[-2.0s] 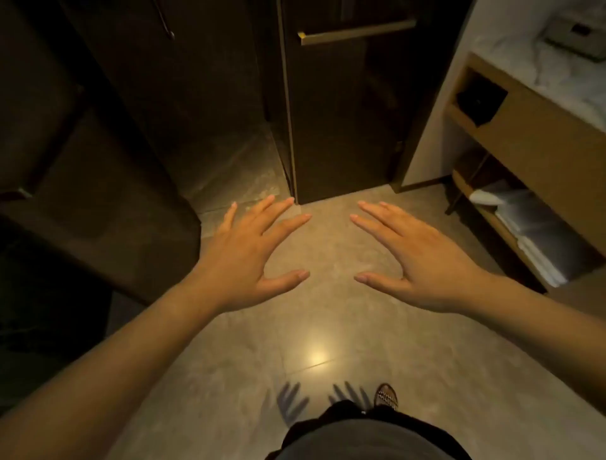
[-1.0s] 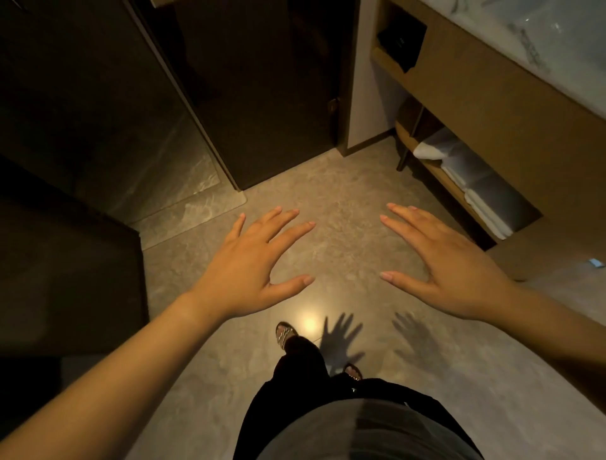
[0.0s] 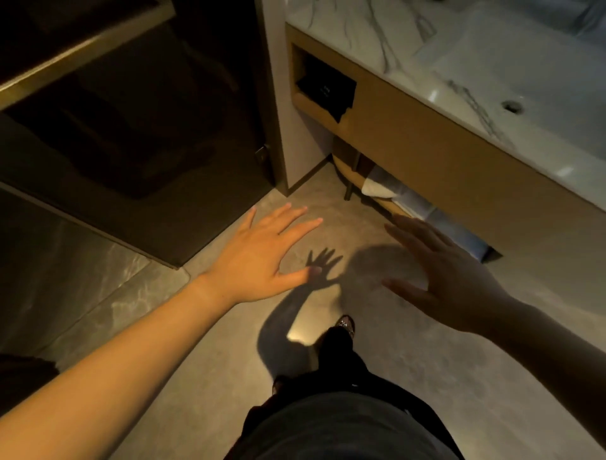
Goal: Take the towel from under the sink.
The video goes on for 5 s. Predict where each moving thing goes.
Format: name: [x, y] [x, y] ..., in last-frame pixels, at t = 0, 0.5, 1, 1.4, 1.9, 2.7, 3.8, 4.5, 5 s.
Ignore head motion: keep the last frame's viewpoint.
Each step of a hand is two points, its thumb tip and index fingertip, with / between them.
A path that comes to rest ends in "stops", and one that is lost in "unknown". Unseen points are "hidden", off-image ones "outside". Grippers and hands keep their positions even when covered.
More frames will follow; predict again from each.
white towel: [381, 184] [381, 184] [381, 184] [381, 184] [381, 184] [381, 184] [372, 181] [369, 185] [367, 187]
left hand: [319, 267]/[322, 215] [328, 175]/[326, 147] [307, 140]/[317, 127] [330, 176]/[335, 167] [354, 199]/[357, 187] [353, 196]/[353, 180] [337, 200]/[338, 185] [331, 197]/[332, 182] [330, 196]/[331, 181]
right hand: [387, 279]/[384, 222] [375, 179]/[372, 145] [332, 151]/[343, 137] [339, 188]/[349, 174] [366, 205]/[376, 196] [363, 210]/[368, 196] [353, 193]/[360, 178] [343, 190]/[353, 174] [345, 190]/[350, 176]

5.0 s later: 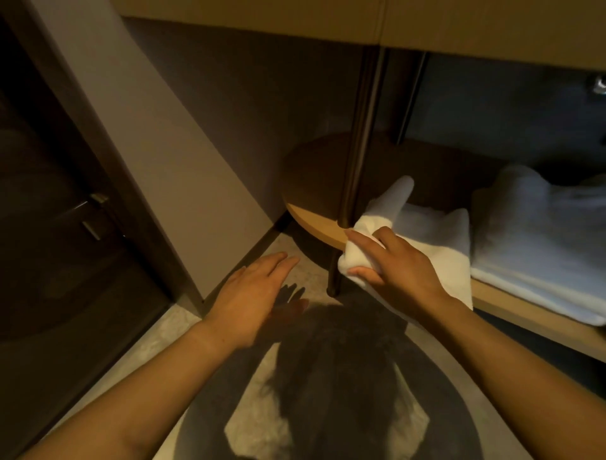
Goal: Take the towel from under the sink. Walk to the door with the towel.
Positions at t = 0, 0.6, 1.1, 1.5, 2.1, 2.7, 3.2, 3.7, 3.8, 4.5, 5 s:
left hand: [312, 300]/[301, 251] [205, 399]/[220, 296] unknown
right hand: [349, 269]/[349, 227] [408, 333]/[407, 272] unknown

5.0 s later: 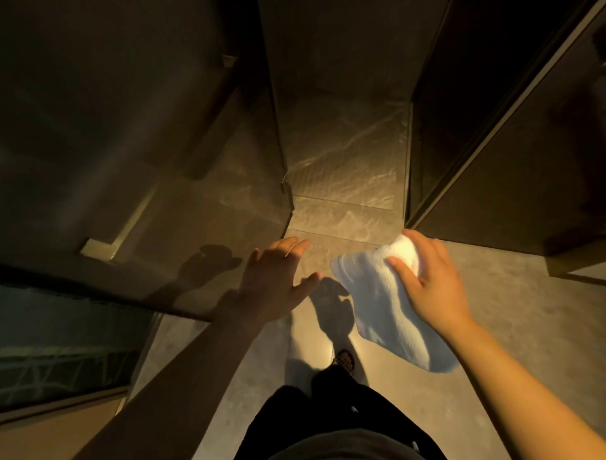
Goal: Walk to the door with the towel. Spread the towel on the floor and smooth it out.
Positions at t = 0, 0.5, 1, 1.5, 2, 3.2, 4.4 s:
white towel: [385, 304] [402, 238] [423, 213] [406, 256] [385, 271] [364, 285] [364, 284]
left hand: [321, 273]/[307, 243] [351, 204]/[344, 182] [388, 189]/[381, 177] [388, 247]/[385, 234] [374, 263]/[369, 260] [350, 276]/[349, 272] [344, 281]/[345, 273]
right hand: [393, 257]/[402, 232] [412, 199]/[423, 182] [428, 188]/[434, 173] [406, 239]/[410, 227] [393, 256]/[396, 244] [380, 274]/[383, 264] [374, 286]/[376, 276]

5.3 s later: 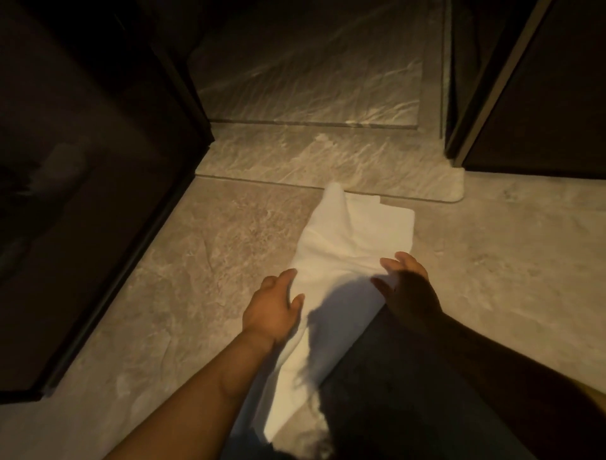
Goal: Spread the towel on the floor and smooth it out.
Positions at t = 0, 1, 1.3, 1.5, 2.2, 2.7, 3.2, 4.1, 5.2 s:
white towel: [331, 289] [320, 309] [317, 310] [317, 311] [347, 313] [343, 302] [327, 295] [383, 312] [347, 310]
left hand: [301, 289]/[293, 264] [297, 327]/[289, 292] [285, 320]/[281, 292] [276, 322]/[270, 294] [312, 310]/[297, 284] [309, 277]/[290, 256] [283, 272]/[273, 246] [363, 292]/[344, 255] [284, 286]/[281, 274]
right hand: [373, 276]/[383, 259] [353, 298]/[367, 264] [348, 298]/[366, 264] [346, 294]/[364, 260] [389, 301]/[407, 278] [372, 270]/[389, 256] [359, 271]/[372, 253] [431, 281]/[448, 262] [409, 274]/[422, 260]

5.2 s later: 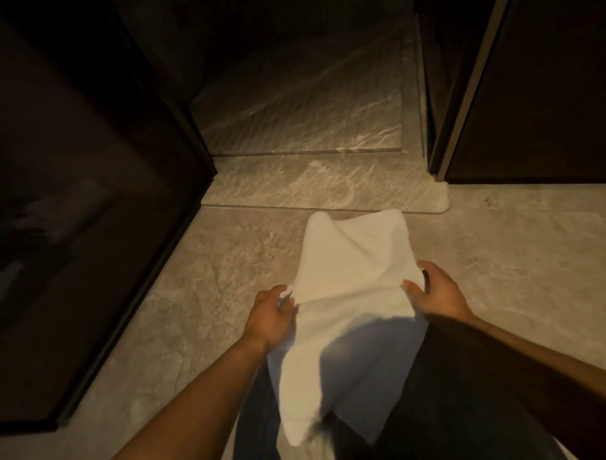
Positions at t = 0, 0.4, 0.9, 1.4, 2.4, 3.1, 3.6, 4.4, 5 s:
white towel: [350, 318] [348, 319] [350, 323] [370, 345] [363, 323] [353, 317] [342, 317] [303, 306] [299, 327]
left hand: [290, 298]/[286, 288] [295, 295]/[290, 287] [292, 306]/[285, 293] [307, 337]/[301, 328] [293, 284]/[293, 272] [265, 274]/[260, 260] [334, 331]/[334, 305] [299, 328]/[300, 291] [310, 374]/[322, 331]
right hand: [404, 279]/[415, 265] [405, 294]/[416, 275] [410, 284]/[414, 265] [425, 292]/[424, 278] [432, 287]/[441, 271] [429, 268]/[433, 253] [406, 307]/[418, 279] [363, 341]/[382, 306] [381, 384]/[402, 365]

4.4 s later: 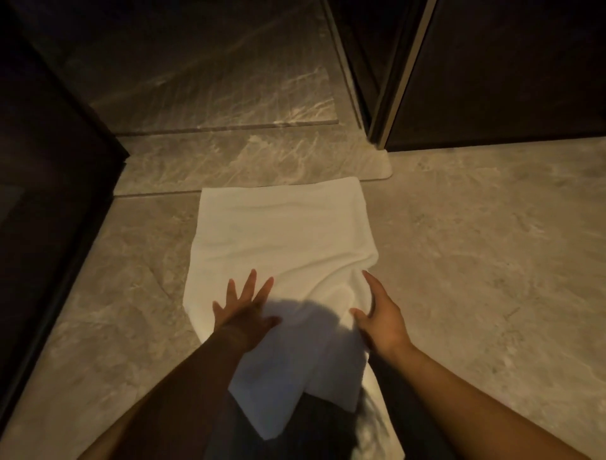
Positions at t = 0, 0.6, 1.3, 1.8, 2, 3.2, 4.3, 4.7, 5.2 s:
white towel: [284, 289] [289, 311] [288, 305] [288, 305] [288, 305] [302, 306] [288, 307] [288, 308] [283, 307]
left hand: [279, 315]/[271, 275] [310, 357]/[305, 311] [295, 339]/[294, 298] [228, 326]/[222, 311] [180, 337]/[177, 336] [231, 315]/[228, 299] [202, 345]/[193, 310] [196, 361]/[181, 328] [188, 361]/[180, 334]
right hand: [352, 310]/[363, 271] [381, 344]/[394, 321] [335, 324]/[342, 290] [274, 342]/[287, 302] [253, 357]/[264, 313] [273, 364]/[277, 315] [265, 354]/[270, 311] [267, 357]/[272, 313] [260, 357]/[265, 310]

